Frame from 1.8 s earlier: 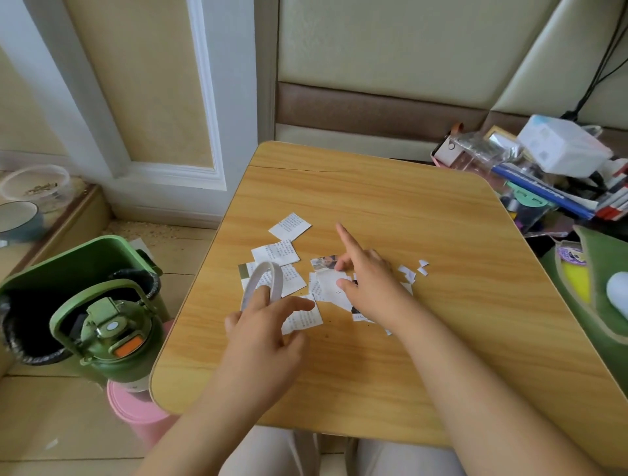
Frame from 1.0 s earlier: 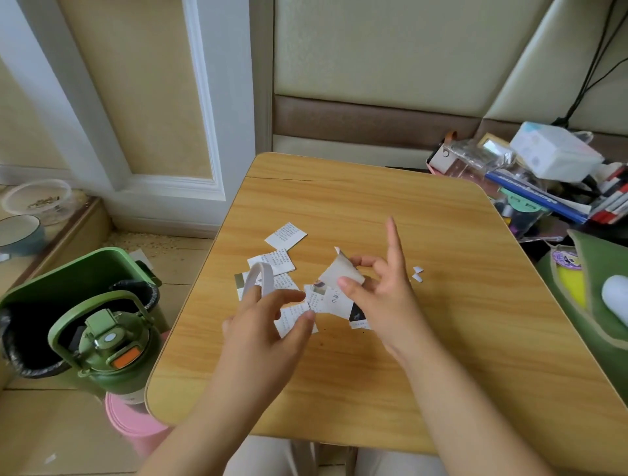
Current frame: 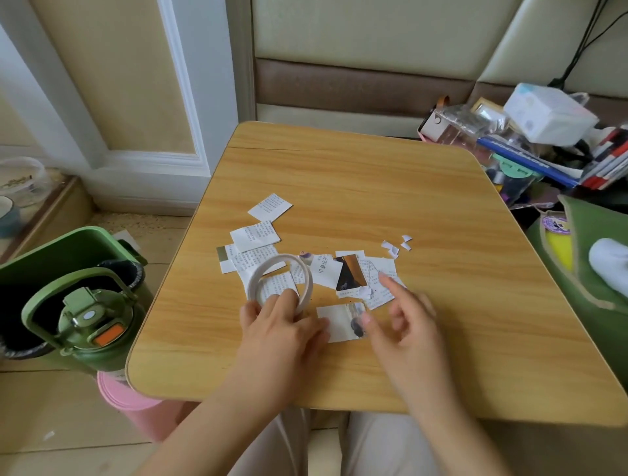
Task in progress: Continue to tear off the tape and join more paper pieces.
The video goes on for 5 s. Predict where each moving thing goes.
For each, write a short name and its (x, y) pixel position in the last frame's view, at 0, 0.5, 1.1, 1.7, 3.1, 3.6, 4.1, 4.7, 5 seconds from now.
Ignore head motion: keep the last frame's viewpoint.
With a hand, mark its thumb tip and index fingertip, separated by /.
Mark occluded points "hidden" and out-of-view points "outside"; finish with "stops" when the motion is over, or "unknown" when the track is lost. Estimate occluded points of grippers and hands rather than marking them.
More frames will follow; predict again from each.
white tape roll: (280, 285) (278, 280) (293, 285) (303, 290) (270, 284) stops
white paper piece with picture at one end: (341, 322) (335, 317) (339, 318) (345, 319) (346, 325) (342, 327) (335, 336) stops
paper piece with large Chinese characters and small photo: (323, 270) (323, 270) (323, 270) (323, 270) (323, 270) (323, 270) (322, 266) (364, 327) (348, 326)
left hand: (323, 330)/(321, 335) (328, 332)/(321, 329) (328, 331)/(340, 320) (316, 342)/(333, 318) (323, 333)/(317, 319) (323, 341)/(318, 319) (312, 330)/(314, 326) (307, 332)/(308, 333) (311, 322)/(315, 324)
right hand: (365, 312)/(372, 274) (358, 318)/(341, 324) (372, 323)/(345, 321) (375, 322)/(346, 318) (385, 340)/(344, 319) (379, 295)/(371, 280) (327, 272)/(339, 261) (369, 317)/(374, 329) (355, 310)/(386, 329)

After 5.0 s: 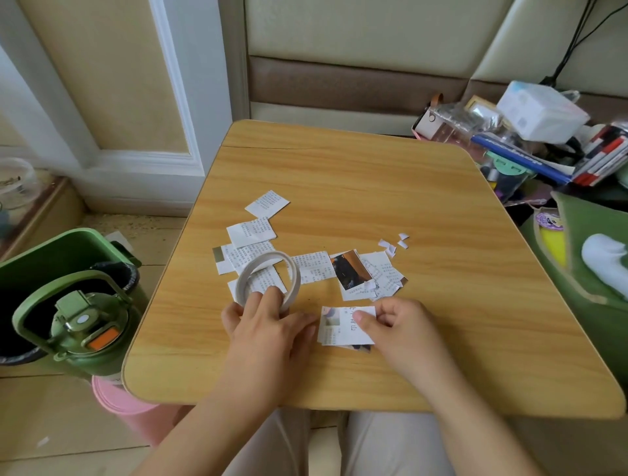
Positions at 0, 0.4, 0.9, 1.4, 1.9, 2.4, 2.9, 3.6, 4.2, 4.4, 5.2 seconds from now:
white tape roll: (268, 282) (271, 282) (270, 283) (268, 282) (299, 239) (327, 237) (328, 239) (329, 237) (350, 290) (350, 304) (348, 311)
white paper piece with picture at one end: (348, 345) hidden hidden hidden hidden hidden hidden hidden (390, 248) (393, 263) (397, 291)
paper piece with large Chinese characters and small photo: (347, 326) (344, 328) (340, 327) (335, 317) (382, 269) (390, 267) (393, 272) (410, 264) (407, 279) (390, 290) (404, 339)
left hand: (310, 322)/(313, 324) (318, 328)/(310, 330) (325, 333)/(314, 323) (326, 337)/(313, 319) (360, 268)/(346, 279) (374, 258)/(352, 284) (367, 233)/(341, 291) (377, 262)/(356, 295) (357, 291)/(341, 311) (354, 300)/(332, 310) (378, 303)/(373, 304)
right hand: (353, 310)/(385, 328) (348, 315)/(383, 336) (342, 327)/(356, 343) (341, 312)/(346, 320) (403, 273)/(394, 266) (429, 265)/(405, 275) (413, 282)/(421, 297) (427, 269)/(422, 278) (418, 279)/(424, 272) (420, 287)/(419, 288) (432, 308)/(420, 316)

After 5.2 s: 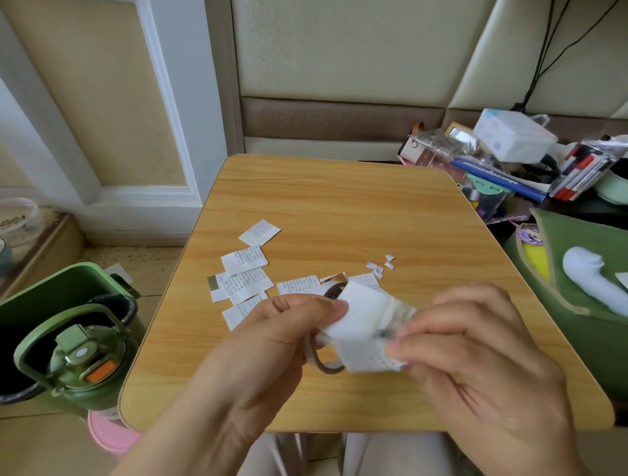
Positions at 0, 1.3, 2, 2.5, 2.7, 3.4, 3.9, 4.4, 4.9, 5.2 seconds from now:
white tape roll: (326, 332) (306, 278) (303, 269) (298, 272) (296, 274) (305, 270) (314, 276) stops
white paper piece with picture at one end: (368, 311) (412, 312) hidden hidden hidden hidden hidden hidden hidden hidden
paper piece with large Chinese characters and small photo: (369, 354) (373, 321) (364, 309) (357, 304) (358, 303) (353, 300) (357, 323) (355, 323) (355, 318) (354, 316)
left hand: (351, 323)/(350, 325) (350, 314)/(352, 323) (361, 282)/(352, 282) (345, 287)/(341, 289) (328, 287)/(336, 293) (343, 284)/(348, 296) (355, 286)/(360, 305) (349, 285)/(355, 310) (353, 284)/(351, 314) (347, 286)/(356, 309)
right hand: (395, 325)/(385, 333) (376, 306)/(374, 298) (381, 299)/(378, 296) (370, 291)/(388, 293) (374, 283)/(385, 290) (369, 300)/(374, 298) (370, 299)/(379, 304) (369, 294)/(377, 301) (367, 289)/(377, 295) (366, 293)/(380, 301)

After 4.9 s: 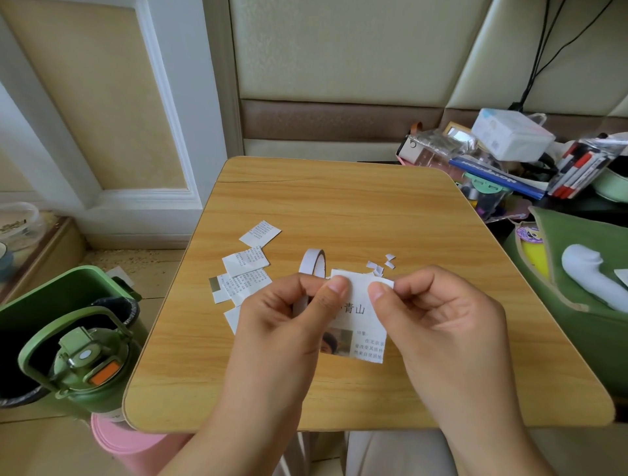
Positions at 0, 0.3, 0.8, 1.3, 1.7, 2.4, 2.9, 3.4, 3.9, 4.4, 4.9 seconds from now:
white tape roll: (311, 275) (312, 275) (310, 275) (309, 278) (315, 277) (309, 296) (310, 301) (291, 292) (264, 313) stops
paper piece with large Chinese characters and small photo: (356, 316) (355, 314) (355, 314) (358, 332) (360, 316) (362, 302) (364, 303) (353, 306) (340, 344) stops
left hand: (354, 283)/(353, 312) (348, 284)/(357, 307) (346, 280)/(355, 305) (375, 295)/(351, 307) (347, 291)/(345, 304) (339, 280)/(348, 291) (344, 279)/(345, 301) (331, 285)/(336, 298) (323, 356)/(319, 351) stops
right hand: (368, 287)/(378, 293) (367, 291)/(381, 299) (366, 289)/(379, 301) (358, 304)/(371, 302) (368, 309)/(371, 307) (398, 294)/(396, 300) (386, 284)/(407, 296) (345, 299)/(363, 258) (330, 346)/(340, 309) (344, 344)/(349, 347) (348, 352)/(356, 353)

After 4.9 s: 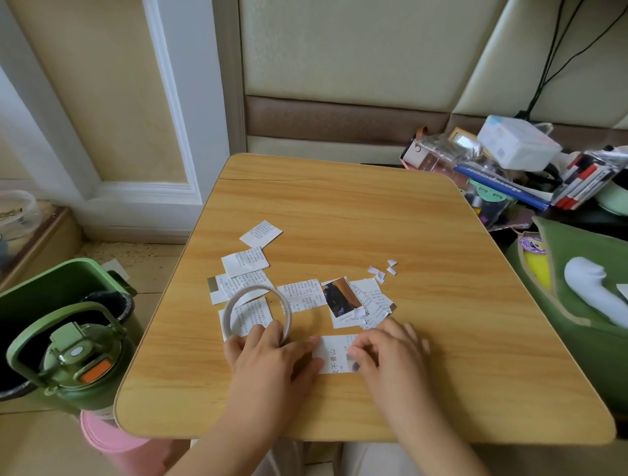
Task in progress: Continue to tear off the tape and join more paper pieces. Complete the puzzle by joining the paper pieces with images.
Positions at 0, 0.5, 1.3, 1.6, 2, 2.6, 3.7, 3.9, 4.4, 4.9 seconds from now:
white tape roll: (257, 316) (257, 315) (258, 316) (258, 316) (259, 316) (259, 316) (196, 294) (212, 289) (309, 291) (309, 298)
paper piece with large Chinese characters and small photo: (337, 353) (342, 350) (333, 352) (335, 354) (337, 353) (333, 355) (257, 328) (245, 328) stops
left hand: (320, 362)/(317, 354) (320, 360)/(316, 352) (320, 359)/(317, 353) (320, 360)/(315, 352) (319, 361)/(316, 354) (320, 361)/(317, 357) (242, 307)/(250, 281) (250, 310)/(268, 279) (305, 317)/(317, 291) (327, 322)/(341, 293)
right hand: (346, 359)/(354, 360) (348, 355)/(355, 359) (330, 357)/(338, 361) (332, 348)/(337, 351) (351, 352)/(357, 355) (341, 351)/(349, 352) (338, 340)/(338, 322) (329, 338)/(330, 317) (327, 312)/(324, 278) (344, 323)/(337, 308)

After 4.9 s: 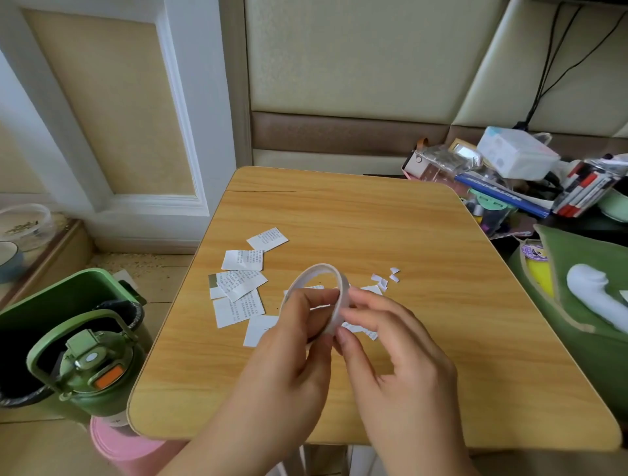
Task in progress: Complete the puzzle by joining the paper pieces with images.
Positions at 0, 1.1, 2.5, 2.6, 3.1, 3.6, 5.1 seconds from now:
white tape roll: (314, 302) (319, 311) (317, 356) (317, 361) (322, 363) (314, 363) (296, 294)
small piece of white tape: hidden hidden (351, 297) (349, 298) (344, 309) (335, 308) (363, 293)
left hand: (332, 325)/(345, 298) (338, 319)/(334, 342) (341, 327)/(365, 297) (341, 326)/(368, 299) (326, 343)/(356, 325) (318, 340)/(351, 327) (347, 353)/(389, 288)
right hand: (347, 326)/(341, 312) (342, 315)/(335, 317) (390, 350)/(349, 292) (381, 367)/(348, 298) (380, 333)/(339, 306) (386, 324)/(342, 291) (358, 307)/(355, 314)

